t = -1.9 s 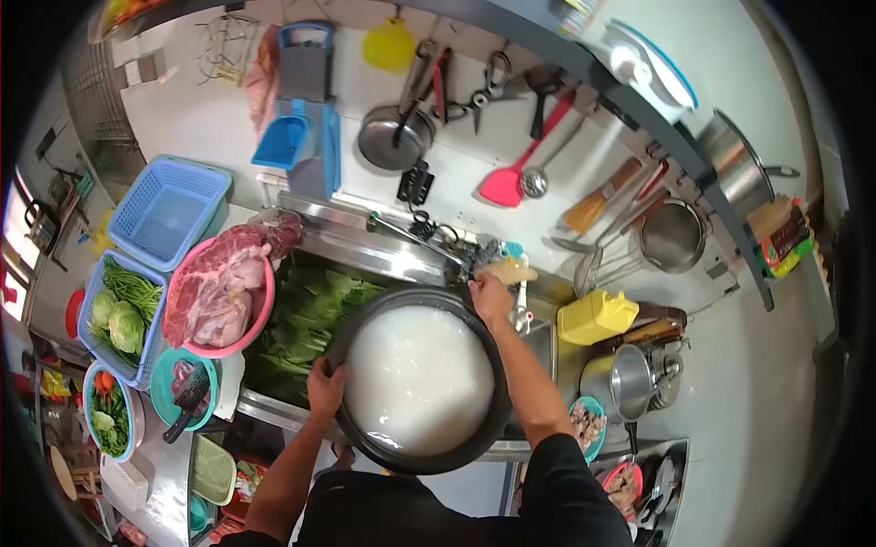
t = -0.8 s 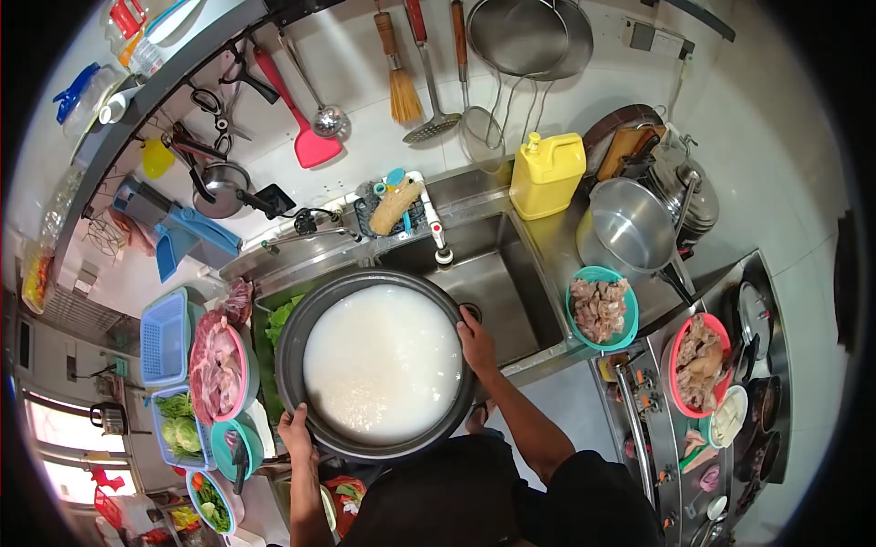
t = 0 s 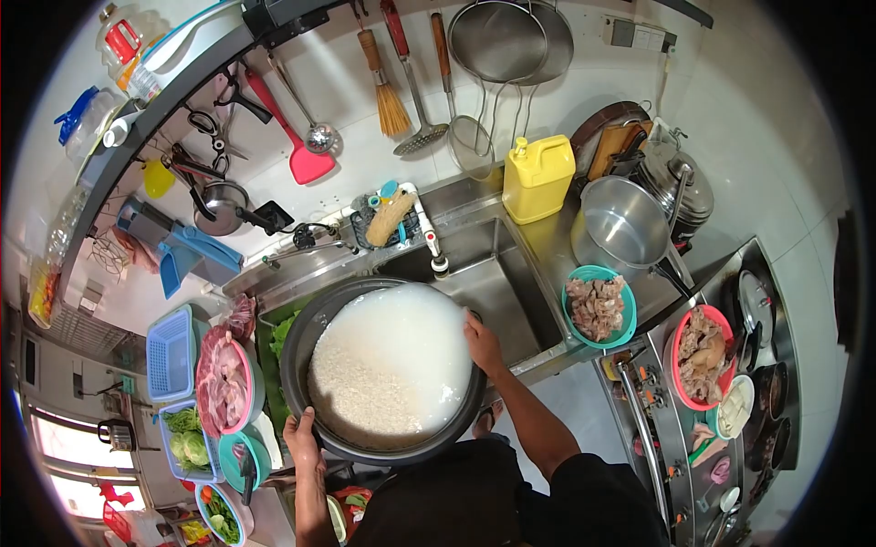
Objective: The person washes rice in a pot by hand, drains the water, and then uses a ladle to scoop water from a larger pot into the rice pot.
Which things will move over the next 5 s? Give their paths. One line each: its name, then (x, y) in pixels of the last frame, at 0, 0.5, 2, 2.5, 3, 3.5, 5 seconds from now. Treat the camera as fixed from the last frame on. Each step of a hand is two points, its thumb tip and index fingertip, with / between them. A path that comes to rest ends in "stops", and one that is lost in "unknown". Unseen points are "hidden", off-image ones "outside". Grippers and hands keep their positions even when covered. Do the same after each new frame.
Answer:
large dark rice pot: (383, 371) (384, 368) (391, 361) (392, 360) stops
left hand: (308, 409)/(310, 414) (309, 406)/(311, 411) (314, 392)/(316, 402) (313, 388)/(317, 393) (315, 383)/(319, 386) stops

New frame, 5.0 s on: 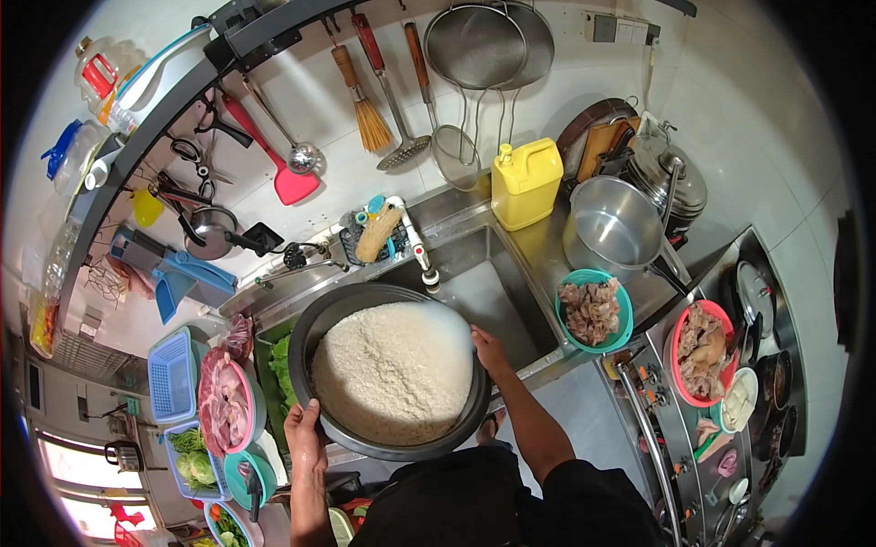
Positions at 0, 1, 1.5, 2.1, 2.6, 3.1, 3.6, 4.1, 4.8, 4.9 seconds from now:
large dark rice pot: (389, 372) (390, 371) (365, 382) (335, 382) (324, 390) (322, 388) (341, 379) (349, 378) (337, 379) (335, 380)
chrome swivel faucet spout: (300, 269) (300, 269) (300, 269) (287, 275) (271, 311) (277, 318) stops
left hand: (313, 401)/(317, 403) (314, 399)/(318, 400) (293, 418)/(300, 430) (293, 418)/(294, 421) (296, 418)/(296, 421) (297, 419)/(296, 421) (290, 402)/(282, 400) stops
right hand: (472, 332)/(470, 326) (473, 332)/(471, 328) (448, 347)/(455, 332) (323, 272)/(327, 252) (290, 344)/(300, 340) (336, 347)/(345, 343) (367, 349)/(392, 325) (351, 415)/(341, 387) (347, 395)/(360, 386) (361, 405)/(367, 393)

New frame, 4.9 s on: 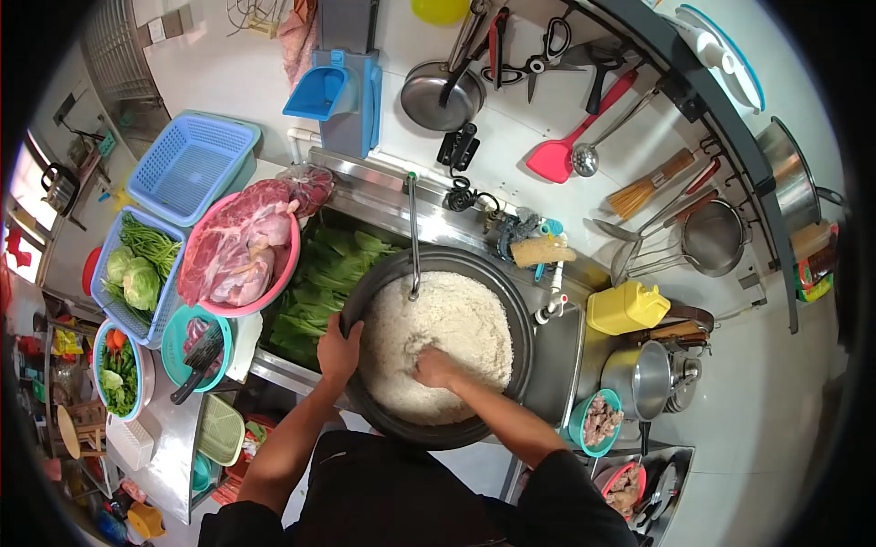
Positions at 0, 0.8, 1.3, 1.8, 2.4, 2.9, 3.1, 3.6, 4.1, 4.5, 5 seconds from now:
right hand: (408, 372)/(415, 362) (471, 327)/(484, 337) (388, 373)/(417, 352) (420, 328)/(440, 308) (429, 425)/(423, 374) (402, 357)/(408, 336) (416, 329)/(428, 321) (441, 391)/(449, 359) (398, 362)/(411, 343) (435, 314)/(452, 314) (468, 355)/(464, 359)

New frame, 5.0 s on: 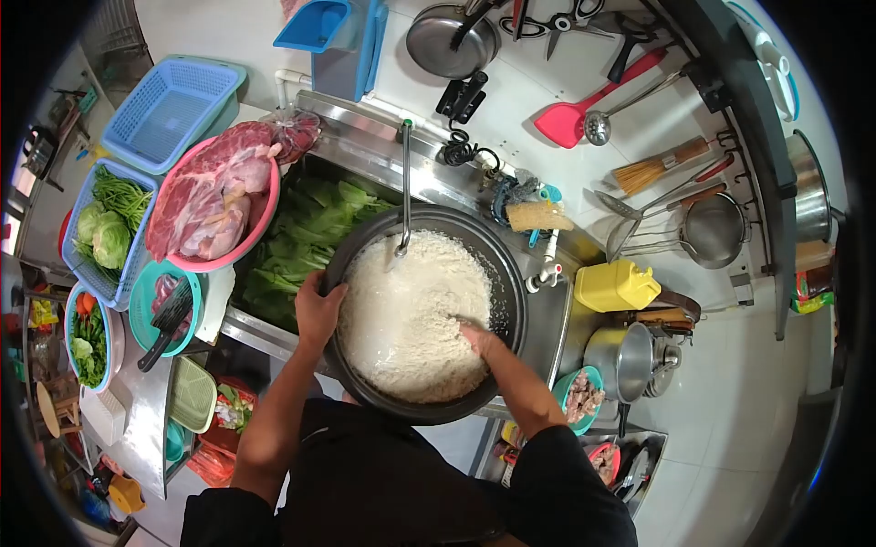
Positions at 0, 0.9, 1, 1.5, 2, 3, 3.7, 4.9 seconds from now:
right hand: (451, 320)/(446, 323) (444, 355)/(442, 319) (439, 366)/(432, 339) (381, 322)/(380, 313) (447, 281)/(448, 279) (388, 280)/(395, 272) (400, 345)/(402, 344) (364, 342)/(363, 333)

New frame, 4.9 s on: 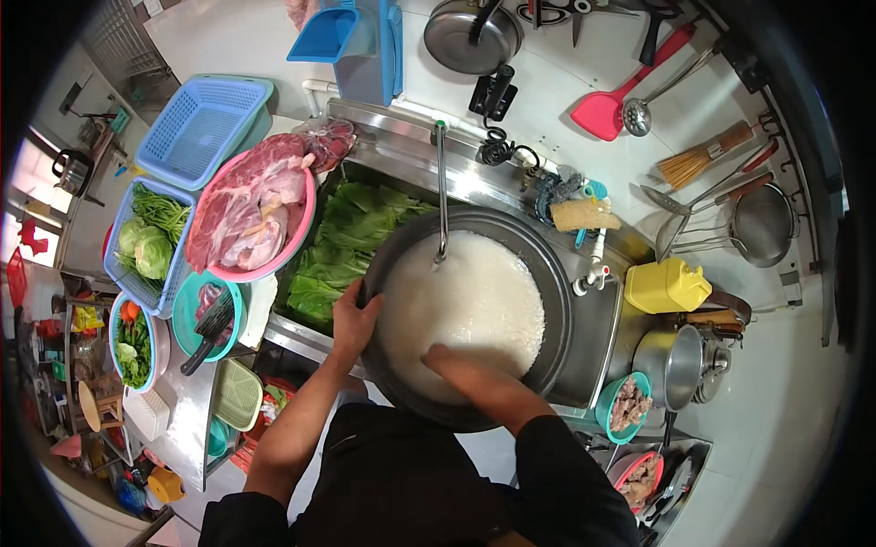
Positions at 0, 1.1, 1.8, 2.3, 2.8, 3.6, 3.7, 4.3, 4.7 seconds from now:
right hand: (408, 346)/(408, 337) (433, 342)/(432, 338) (493, 294)/(498, 294) (450, 349)/(447, 344) (447, 296)/(452, 278) (409, 301)/(414, 288) (399, 316)/(405, 300) (462, 369)/(456, 339) (456, 293)/(469, 265)

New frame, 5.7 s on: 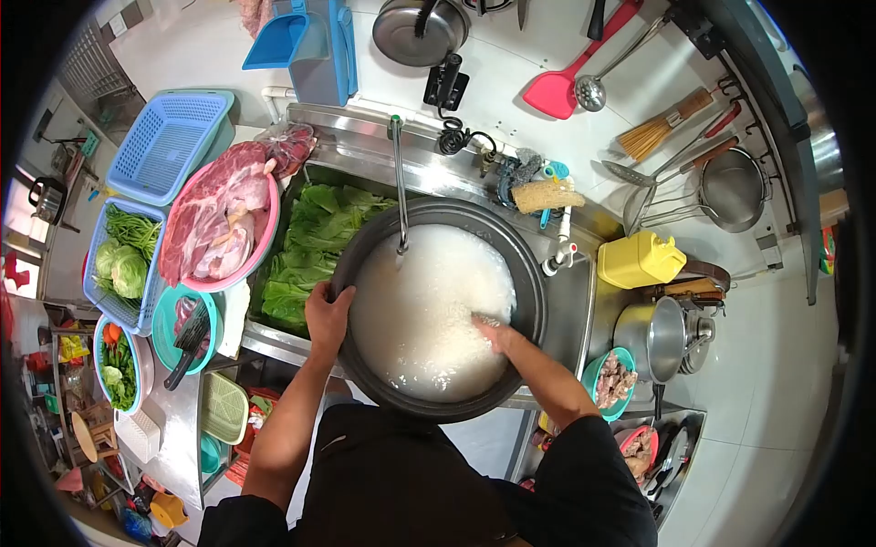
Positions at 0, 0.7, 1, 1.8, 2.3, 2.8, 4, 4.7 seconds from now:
right hand: (471, 311)/(470, 324) (403, 287)/(414, 278) (448, 298)/(454, 300) (399, 281)/(405, 275) (467, 287)/(477, 295) (410, 345)/(410, 342) (421, 353)/(415, 345) (440, 283)/(451, 267)

